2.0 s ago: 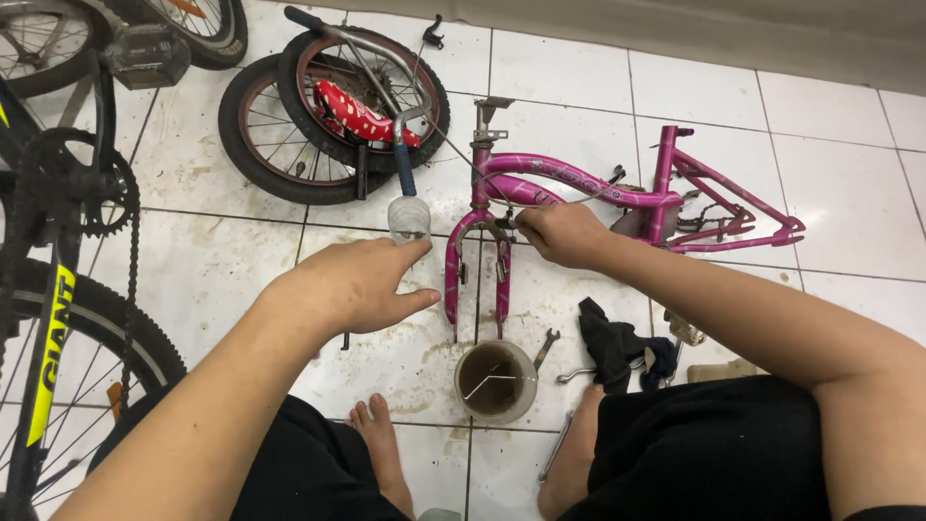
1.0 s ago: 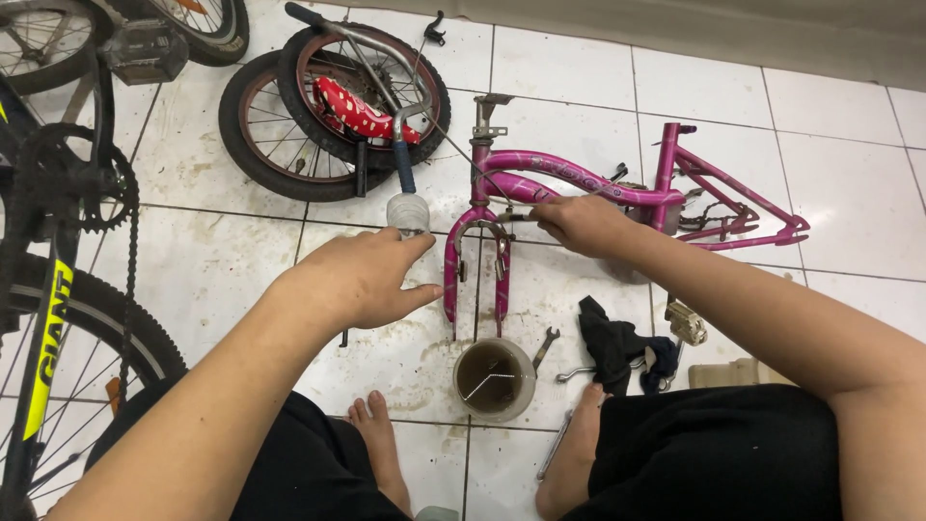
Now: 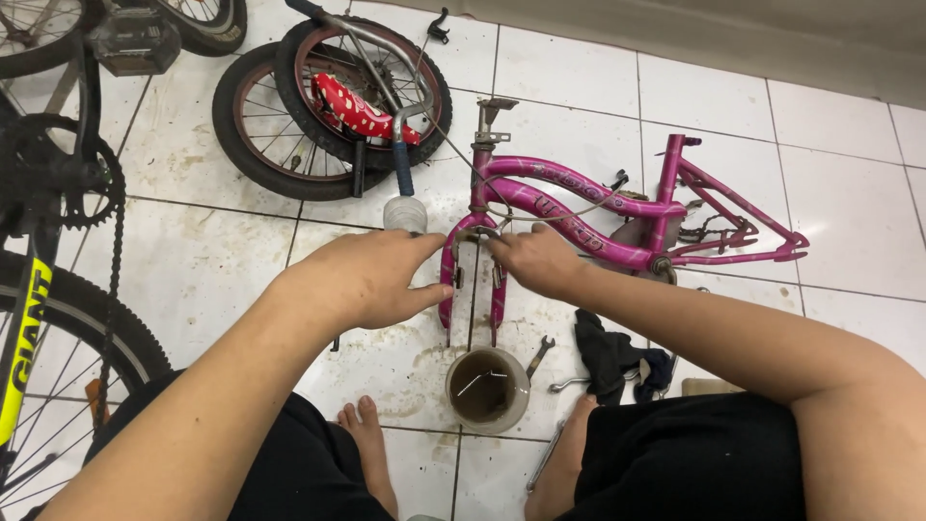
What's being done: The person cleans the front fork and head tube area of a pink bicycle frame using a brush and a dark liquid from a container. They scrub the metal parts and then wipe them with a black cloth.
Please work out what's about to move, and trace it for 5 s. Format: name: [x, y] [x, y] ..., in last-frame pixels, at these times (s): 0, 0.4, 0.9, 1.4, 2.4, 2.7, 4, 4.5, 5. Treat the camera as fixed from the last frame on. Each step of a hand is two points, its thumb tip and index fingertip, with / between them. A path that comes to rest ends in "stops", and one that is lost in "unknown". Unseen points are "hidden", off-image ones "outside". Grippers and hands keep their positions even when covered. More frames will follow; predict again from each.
small paintbrush: [485, 237] [475, 255] [501, 235] [513, 261] [510, 238] [472, 258] [500, 353] [504, 368] [480, 275]
left hand: [441, 286]/[436, 240] [443, 281]/[437, 237] [435, 279]/[424, 240] [421, 278]/[414, 238] [424, 283]/[415, 241] [423, 282]/[414, 240] [429, 288]/[416, 248] [420, 290]/[404, 250] [371, 253]/[352, 214]
right hand: [503, 252]/[491, 243] [496, 263]/[490, 257] [522, 242]/[517, 236] [531, 264]/[529, 259] [528, 249]/[525, 245] [492, 272]/[485, 263] [530, 345]/[523, 348] [547, 352]/[533, 357] [524, 282]/[508, 266]

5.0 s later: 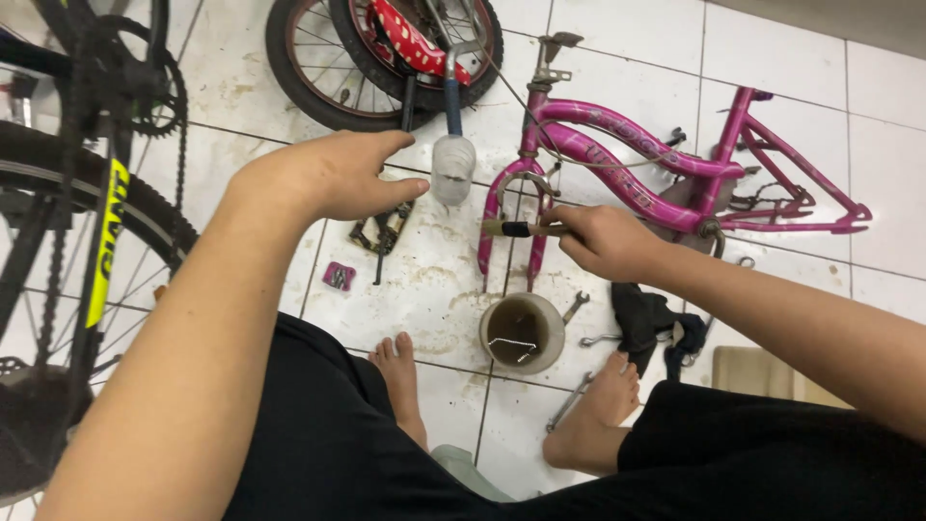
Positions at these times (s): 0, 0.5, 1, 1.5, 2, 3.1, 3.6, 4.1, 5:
small paintbrush: [518, 229] [474, 157] hidden hidden hidden hidden hidden hidden hidden
black cloth: [637, 318] [637, 318] [637, 318] [619, 309] [632, 260] [532, 175] [543, 190] [539, 194] [510, 167]
left hand: [417, 186]/[397, 147] [406, 181]/[385, 148] [428, 191]/[413, 153] [463, 217]/[455, 169] [466, 222]/[459, 178] [468, 201]/[458, 169] [469, 205]/[459, 164] [455, 190]/[436, 157] [451, 194]/[434, 156]
right hand: [563, 239]/[548, 222] [499, 161]/[495, 154] [519, 191]/[513, 196] [609, 299]/[632, 272] [650, 246]/[651, 250] [534, 182]/[537, 167] [559, 187]/[559, 174] [546, 209]/[547, 195] [492, 197]/[481, 180]

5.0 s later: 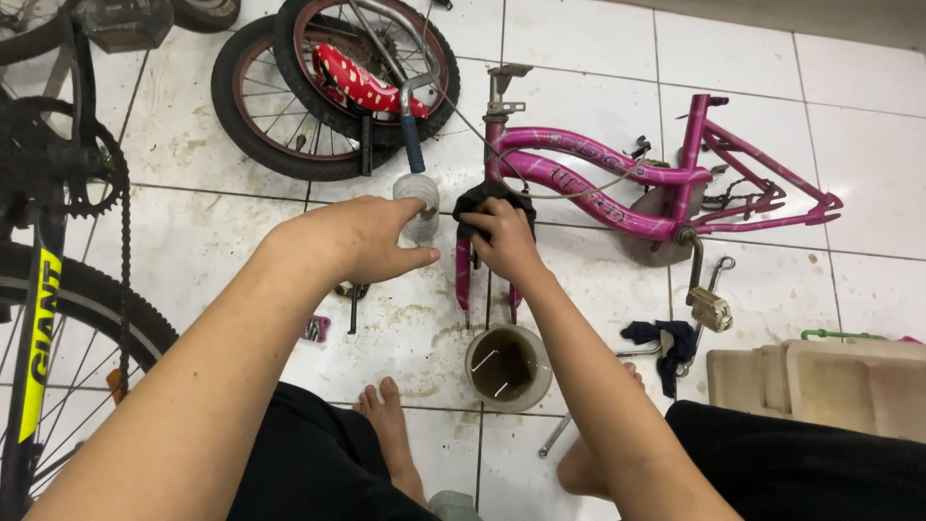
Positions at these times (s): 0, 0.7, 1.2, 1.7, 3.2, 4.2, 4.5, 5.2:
black cloth: [489, 207] [497, 223] [496, 223] [488, 231] [496, 209] [486, 206] [487, 204] [525, 222]
right hand: [475, 235]/[462, 220] [474, 249]/[471, 231] [475, 245]/[474, 234] [503, 225]/[493, 229] [501, 212]/[509, 207] [495, 228]/[488, 205] [502, 222]/[492, 202] [532, 238]/[529, 213]

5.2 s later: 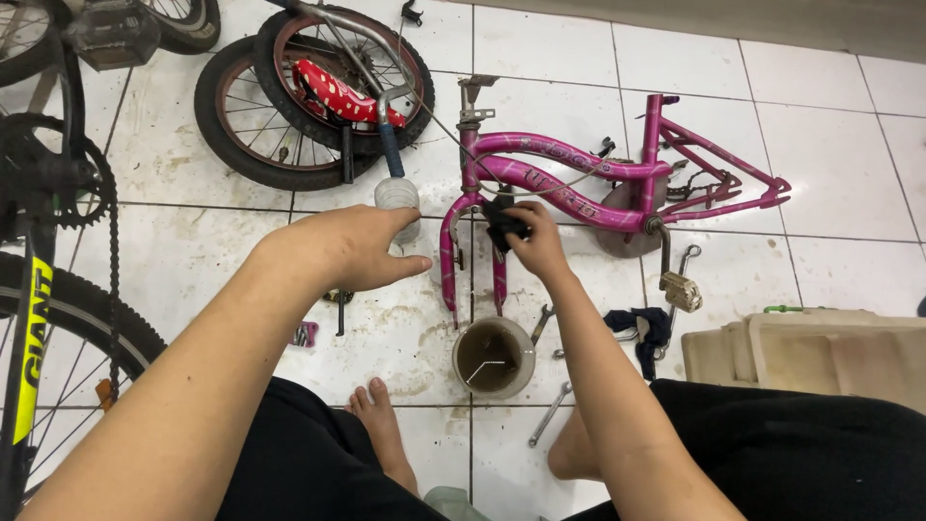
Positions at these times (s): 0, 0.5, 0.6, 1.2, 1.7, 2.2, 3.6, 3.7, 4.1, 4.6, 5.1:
black cloth: [502, 220] [509, 233] [495, 225] [515, 245] [520, 252] [511, 247] [505, 247] [503, 247] [506, 245] [500, 247] [499, 247]
right hand: [510, 235]/[506, 212] [518, 239]/[514, 221] [504, 246]/[492, 234] [533, 234]/[528, 229] [536, 244]/[534, 240] [518, 243]/[517, 242] [502, 233]/[500, 225] [501, 233]/[502, 226] [509, 234]/[506, 227] [502, 234]/[500, 227] [502, 234]/[499, 225]

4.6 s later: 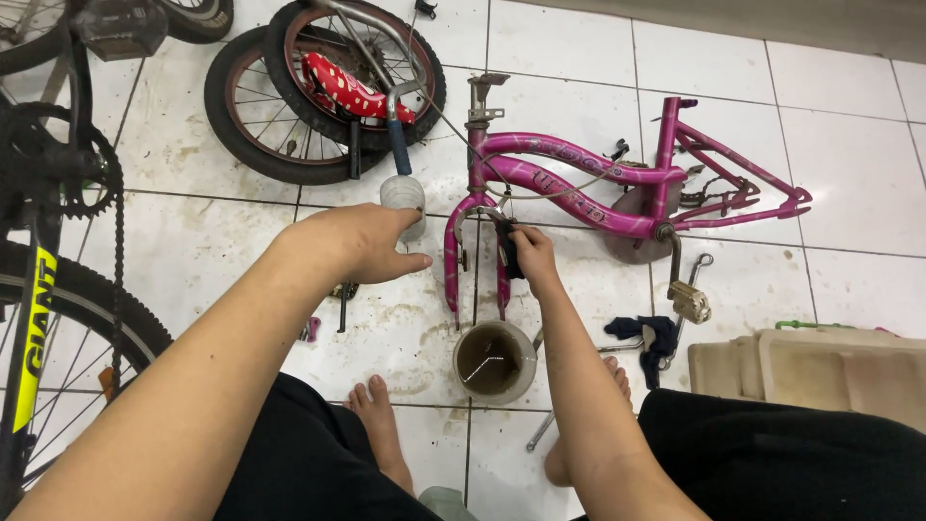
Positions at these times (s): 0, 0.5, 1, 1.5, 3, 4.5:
black cloth: [506, 247] [506, 248] [517, 239] [561, 293] [512, 238] [506, 229]
left hand: [425, 260]/[409, 221] [429, 264]/[413, 225] [434, 260]/[416, 220] [506, 288]/[502, 232] [529, 413]/[524, 380] [509, 398]/[504, 368]
right hand: [509, 235]/[508, 227] [509, 234]/[507, 225] [527, 243]/[521, 238] [563, 280]/[551, 274] [535, 226]/[508, 221] [522, 231]/[501, 210]

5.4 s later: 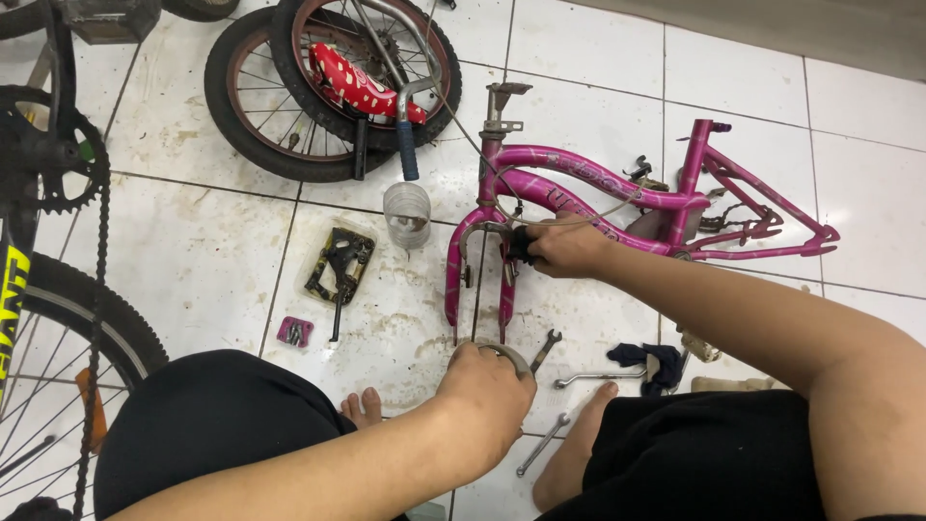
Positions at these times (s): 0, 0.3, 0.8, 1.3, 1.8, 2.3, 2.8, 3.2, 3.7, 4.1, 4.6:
black cloth: [522, 245] [506, 239] [501, 236] [500, 237] [503, 237] [507, 240] [497, 255] [496, 244] [463, 242] [468, 240] [488, 243]
left hand: [504, 423]/[501, 381] [513, 425]/[505, 383] [515, 419]/[504, 375] [514, 420]/[501, 372] [513, 420]/[502, 374] [513, 416]/[502, 371] [512, 415]/[500, 371] [506, 394]/[491, 355] [503, 394]/[504, 353] [500, 371]/[497, 328] [440, 317]/[433, 269]
right hand: [541, 258]/[542, 258] [525, 246]/[495, 232] [527, 246]/[492, 223] [528, 246]/[509, 237] [531, 244]/[497, 224] [536, 248]/[513, 237] [524, 258]/[506, 262] [500, 222]/[487, 206] [492, 252]/[459, 234] [509, 263]/[470, 238] [527, 260]/[488, 238]

